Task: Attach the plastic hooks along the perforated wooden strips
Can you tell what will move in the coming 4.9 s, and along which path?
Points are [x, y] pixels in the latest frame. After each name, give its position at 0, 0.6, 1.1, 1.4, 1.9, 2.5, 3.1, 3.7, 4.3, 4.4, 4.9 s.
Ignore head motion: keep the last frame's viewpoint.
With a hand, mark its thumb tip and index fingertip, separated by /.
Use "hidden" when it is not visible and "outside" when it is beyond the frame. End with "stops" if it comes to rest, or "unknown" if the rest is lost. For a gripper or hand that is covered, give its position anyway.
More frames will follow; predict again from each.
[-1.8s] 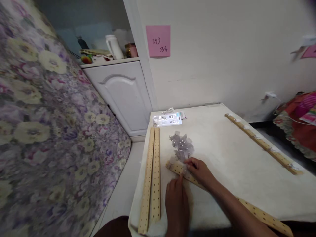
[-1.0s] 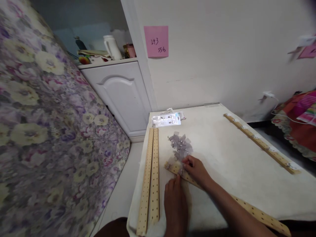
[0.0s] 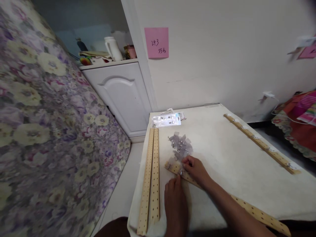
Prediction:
perforated wooden strip: [209, 188] [209, 188] [209, 188] [209, 188] [209, 188] [209, 188] [208, 194] [199, 190] stops
left hand: [178, 190]/[180, 175] [177, 190]/[179, 176] [177, 190]/[180, 176] [178, 190]/[180, 176] [177, 189]/[180, 176] [177, 192]/[179, 179] [178, 193]/[179, 181] [176, 191]/[179, 185] [178, 188]/[181, 180] stops
right hand: [185, 166]/[183, 165] [186, 166]/[184, 165] [185, 166]/[184, 165] [183, 168]/[183, 164] [183, 168]/[184, 164] [199, 176]/[198, 174] [223, 205]/[223, 201] [216, 197]/[214, 195] [192, 156]/[192, 157] stops

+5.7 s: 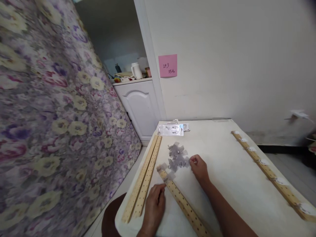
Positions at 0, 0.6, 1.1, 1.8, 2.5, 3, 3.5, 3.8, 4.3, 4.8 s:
clear plastic hook: [188, 161] [181, 177] [177, 187] [176, 189] stops
left hand: [163, 192]/[167, 187] [167, 196]/[171, 192] [173, 201]/[173, 195] [171, 199]/[173, 194] [171, 198]/[173, 193] [171, 197]/[173, 193] [169, 197]/[171, 194] [168, 198]/[173, 192] stops
right hand: [190, 161]/[190, 162] [186, 173]/[184, 169] [182, 186]/[180, 180] [182, 188]/[180, 184] stops

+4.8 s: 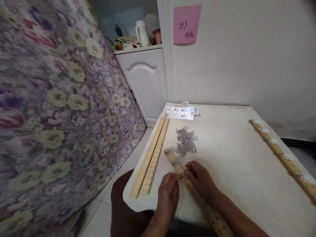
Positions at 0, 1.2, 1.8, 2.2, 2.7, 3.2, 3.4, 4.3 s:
clear plastic hook: hidden hidden hidden hidden [192, 150] [203, 166] [201, 179] [199, 186]
left hand: [176, 182]/[182, 178] [179, 180]/[182, 177] [179, 180]/[182, 179] [178, 182]/[181, 177] [177, 181]/[177, 174] [176, 183]/[178, 176] [181, 194]/[183, 187] [192, 201]/[196, 194]
right hand: [189, 172]/[186, 168] [187, 173]/[186, 168] [185, 173]/[185, 167] [191, 166]/[191, 162] [196, 153]/[196, 155] [209, 167]/[208, 166] [207, 177]/[205, 176] [210, 184]/[203, 180]

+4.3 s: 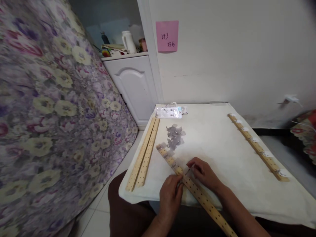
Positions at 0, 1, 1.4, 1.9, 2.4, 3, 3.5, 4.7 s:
clear plastic hook: [186, 172] [187, 184] [183, 186] [185, 183] [183, 175] stops
left hand: [181, 186]/[184, 179] [187, 190]/[187, 174] [182, 185]/[181, 184] [182, 187]/[181, 183] [180, 182]/[182, 179] [181, 183]/[182, 179] [178, 189]/[182, 179] [177, 189]/[184, 178]
right hand: [195, 170]/[189, 166] [193, 185]/[189, 182] [188, 194]/[185, 189] [189, 180]/[188, 180] [186, 170]/[184, 171] [188, 173]/[186, 170] stops

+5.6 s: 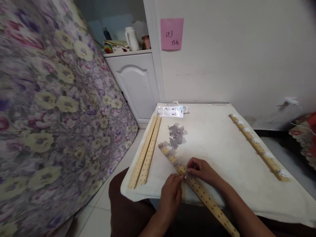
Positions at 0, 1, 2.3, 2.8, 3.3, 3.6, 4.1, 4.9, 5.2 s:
clear plastic hook: hidden [181, 134] [217, 202] [216, 196] [214, 196] [215, 198] [215, 198] [215, 199] [216, 203]
left hand: [179, 186]/[186, 179] [178, 183]/[182, 182] [187, 203]/[195, 195] [186, 205]/[197, 190] [188, 205]/[198, 190] [189, 204]/[198, 190] [190, 204]/[198, 191] [190, 201]/[198, 191] [188, 202]/[198, 190]
right hand: [189, 171]/[190, 170] [184, 141]/[185, 141] [204, 181]/[201, 180] [206, 183]/[202, 181] [207, 183]/[203, 182] [207, 184]/[204, 183] [203, 188]/[202, 181] stops

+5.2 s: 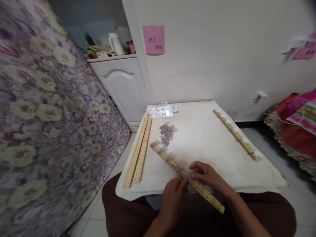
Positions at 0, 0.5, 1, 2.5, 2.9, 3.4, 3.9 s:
perforated wooden strip: [181, 172] [181, 172] [181, 173] [192, 158] [198, 152] [193, 153] [190, 153]
clear plastic hook: [191, 176] [204, 157] stops
left hand: [180, 193]/[188, 180] [179, 193]/[186, 182] [178, 192]/[184, 181] [176, 190]/[179, 182] stops
right hand: [192, 176]/[191, 171] [204, 176]/[205, 177] [213, 200]/[212, 205] [214, 195]/[210, 195] [212, 186]/[209, 188] [202, 187]/[198, 189] [197, 194]/[196, 194]

